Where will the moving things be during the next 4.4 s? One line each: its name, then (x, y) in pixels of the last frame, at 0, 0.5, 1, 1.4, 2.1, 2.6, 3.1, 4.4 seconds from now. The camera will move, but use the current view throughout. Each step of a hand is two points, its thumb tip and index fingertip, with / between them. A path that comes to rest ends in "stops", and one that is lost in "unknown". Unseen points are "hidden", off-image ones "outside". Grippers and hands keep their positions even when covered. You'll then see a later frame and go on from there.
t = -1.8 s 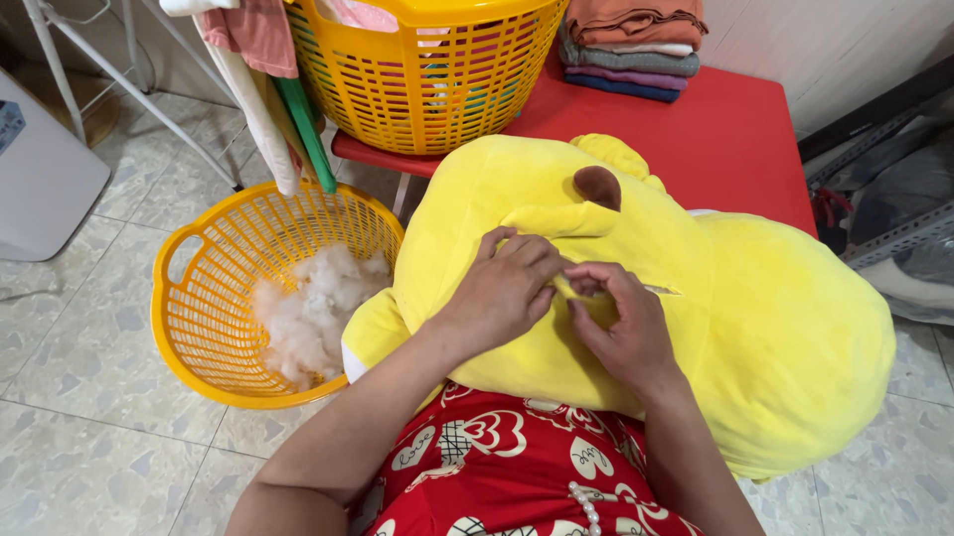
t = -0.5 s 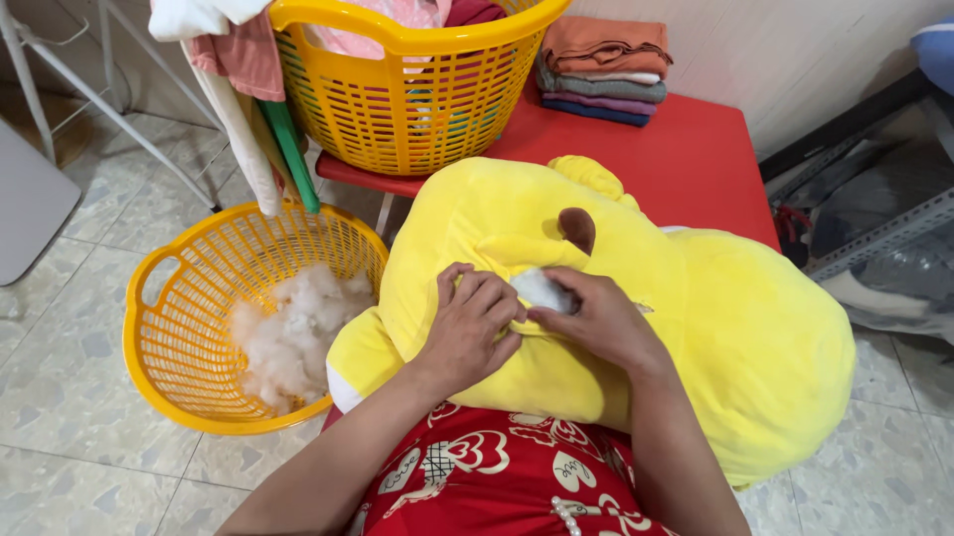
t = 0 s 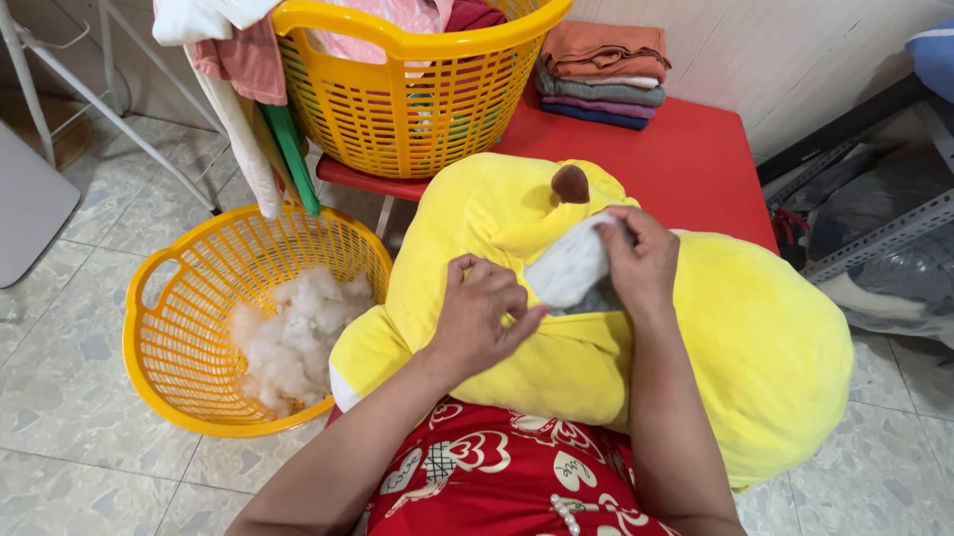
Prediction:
large yellow plush toy: (619, 317) (620, 315) (635, 321) (644, 319) (628, 318) (609, 314) (624, 314) (634, 319)
white stuffing tuft: (574, 262) (597, 249) (585, 273) (539, 254) (363, 201) (282, 306) hidden hidden
left hand: (542, 315)/(516, 317) (517, 279)/(499, 271) (590, 271)/(580, 239) (534, 247)/(527, 242) (350, 197)/(355, 199) (290, 289)/(258, 302) (440, 220)/(435, 188) (503, 249)/(514, 248)
right hand: (604, 224)/(606, 218) (645, 227)/(646, 225) (581, 274)/(613, 227) (551, 274)/(554, 234) (552, 289)/(544, 253) (531, 293)/(540, 247) (553, 291)/(609, 234) (542, 296)/(537, 264)

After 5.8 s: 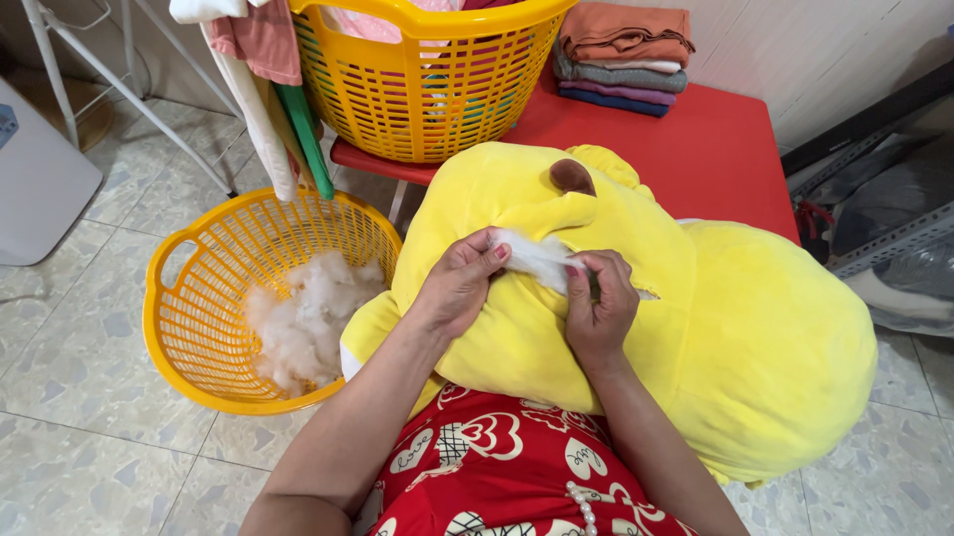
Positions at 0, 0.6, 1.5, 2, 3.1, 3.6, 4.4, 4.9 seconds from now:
large yellow plush toy: (638, 311) (634, 312) (635, 308) (626, 306) (652, 315) (648, 310) (639, 306) (620, 304)
white stuffing tuft: (529, 258) (514, 250) (378, 202) hidden hidden hidden hidden hidden
white stuffing tuft: hidden hidden hidden (555, 272) (532, 241) (488, 237) (269, 256) hidden
left hand: (502, 248)/(517, 239) (469, 234)/(478, 223) (357, 197)/(368, 202) (266, 274)/(255, 277) (540, 247)/(544, 233) (485, 230)/(489, 218) (300, 240)/(268, 246) (547, 268)/(551, 205)
right hand: (572, 266)/(575, 262) (556, 272)/(567, 252) (543, 279)/(533, 256) (547, 281)/(543, 249) (581, 278)/(608, 218) (530, 277)/(527, 239) (552, 278)/(574, 218) (587, 259)/(587, 267)

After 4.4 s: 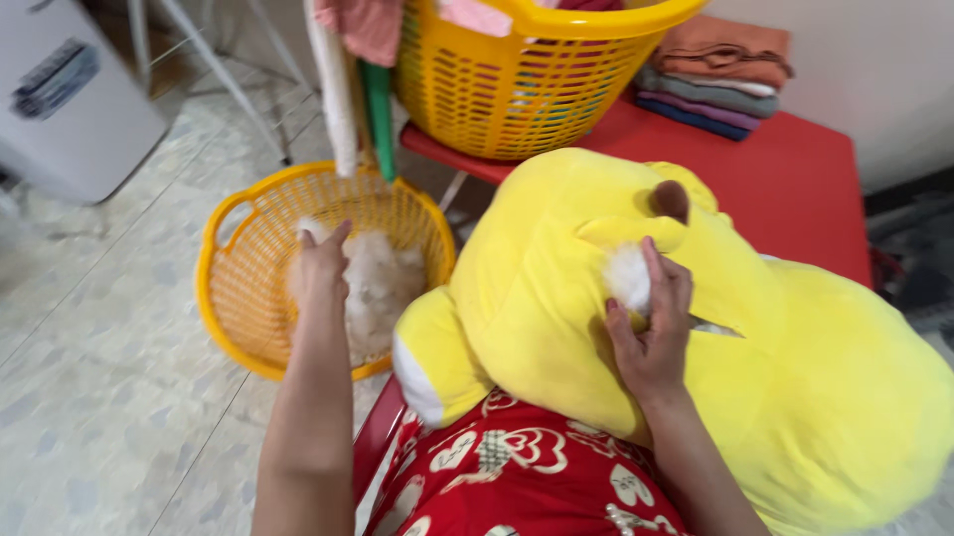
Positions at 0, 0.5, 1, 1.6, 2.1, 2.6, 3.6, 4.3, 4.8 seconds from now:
large yellow plush toy: (705, 342) (680, 336) (698, 346) (693, 342) (705, 344) stops
white stuffing tuft: (628, 277) (641, 276) (665, 270) (569, 229) (573, 238) (386, 181) hidden hidden hidden
white stuffing tuft: hidden hidden hidden hidden hidden (608, 265) (645, 280) (594, 262) (559, 247)
left hand: (348, 222)/(315, 224) (612, 290)/(624, 225) (646, 320)/(628, 268) (555, 222)/(563, 231) (557, 238)/(562, 239) (380, 192)/(386, 185) (635, 315)/(637, 252) (594, 269)/(602, 268) (564, 241)/(571, 242)
right hand: (613, 299)/(647, 242) (650, 285)/(648, 293) (689, 267)/(679, 255) (591, 291)/(596, 273) (581, 283)/(586, 268) (594, 291)/(595, 276) (603, 306)/(619, 268) (598, 301)/(597, 282) (587, 298)/(586, 286)

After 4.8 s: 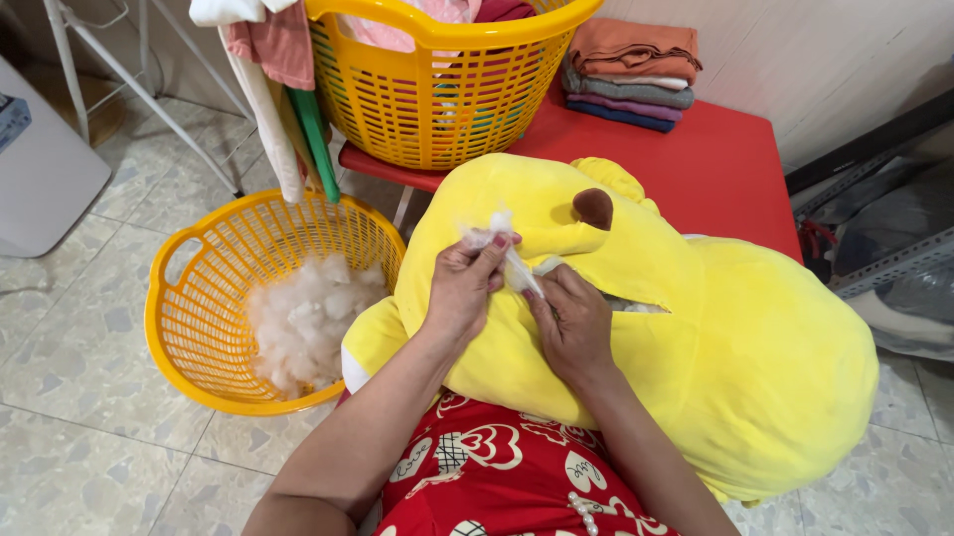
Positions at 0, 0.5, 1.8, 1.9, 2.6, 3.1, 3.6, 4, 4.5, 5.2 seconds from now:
white stuffing tuft: (496, 246) (308, 223) hidden hidden hidden hidden hidden hidden hidden hidden
white stuffing tuft: hidden (538, 280) (563, 283) (561, 281) (622, 259) (697, 242) (547, 238) (540, 235) (527, 255) (539, 246)
left hand: (502, 239)/(510, 240) (325, 225)/(325, 221) (548, 317)/(554, 246) (544, 315)/(550, 245) (542, 318)/(546, 232) (544, 316)/(547, 239) (541, 269)/(523, 226) (524, 252)/(522, 247) (508, 247)/(511, 242) (529, 257)/(532, 245)
right hand: (526, 291)/(525, 279) (528, 298)/(533, 289) (573, 299)/(579, 272) (566, 307)/(577, 267) (634, 263)/(629, 251) (725, 244)/(729, 234) (551, 251)/(576, 203) (547, 263)/(544, 236) (546, 279)/(547, 276) (541, 276)/(533, 261)

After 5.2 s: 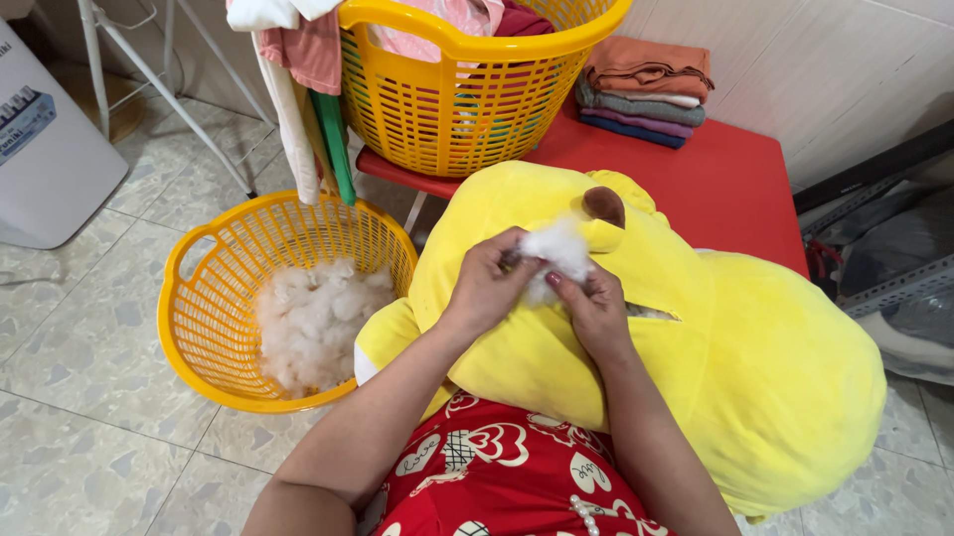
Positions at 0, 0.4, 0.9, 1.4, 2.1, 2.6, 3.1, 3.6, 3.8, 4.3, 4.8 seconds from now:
large yellow plush toy: (648, 332) (648, 332) (648, 332) (648, 332) (641, 325) (645, 333) (644, 322) (636, 314) (629, 318) (660, 329) (649, 328)
white stuffing tuft: (553, 250) (388, 161) (521, 252) (422, 198) (300, 275) hidden hidden hidden hidden hidden hidden
white stuffing tuft: hidden (578, 270) (563, 241) (508, 236) (530, 245) (562, 241) (358, 194) hidden hidden hidden hidden
left hand: (544, 260)/(546, 249) (391, 182)/(390, 172) (509, 271)/(518, 239) (422, 221)/(426, 207) (320, 253)/(284, 277) (557, 316)/(568, 241) (364, 217)/(356, 199) (283, 253)/(260, 247) (330, 227)/(321, 208) (574, 318)/(576, 297) (554, 322)/(552, 311)
right hand: (554, 280)/(545, 265) (573, 281)/(562, 268) (552, 267)/(554, 248) (519, 282)/(532, 236) (535, 271)/(537, 262) (565, 279)/(568, 271) (569, 281)/(571, 260) (579, 276)/(578, 257) (595, 277)/(596, 257) (572, 335)/(568, 325) (565, 324)/(575, 284)

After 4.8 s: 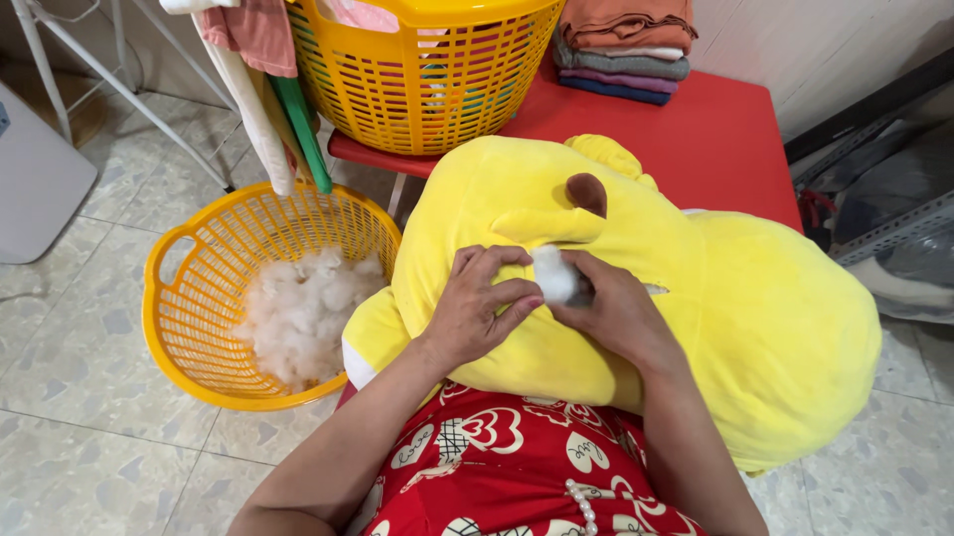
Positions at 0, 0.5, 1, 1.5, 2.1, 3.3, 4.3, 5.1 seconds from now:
large yellow plush toy: (638, 304) (637, 310) (634, 302) (640, 302) (647, 308) (628, 307) (635, 300) (663, 297)
white stuffing clump: (555, 275) (569, 250) (559, 274) (633, 227) (645, 232) (603, 230) (622, 231) (606, 238)
left hand: (539, 305)/(537, 293) (533, 293)/(530, 246) (551, 299)/(550, 245) (550, 302)/(532, 221) (548, 304)/(517, 205) (538, 300)/(519, 194) (539, 300)/(522, 199) (602, 257)/(606, 209)
right hand: (553, 306)/(560, 263) (594, 256)/(594, 251) (547, 300)/(552, 247) (642, 244)/(640, 241) (682, 235)/(684, 221) (648, 257)/(665, 189) (669, 204)/(674, 197) (575, 260)/(624, 193)

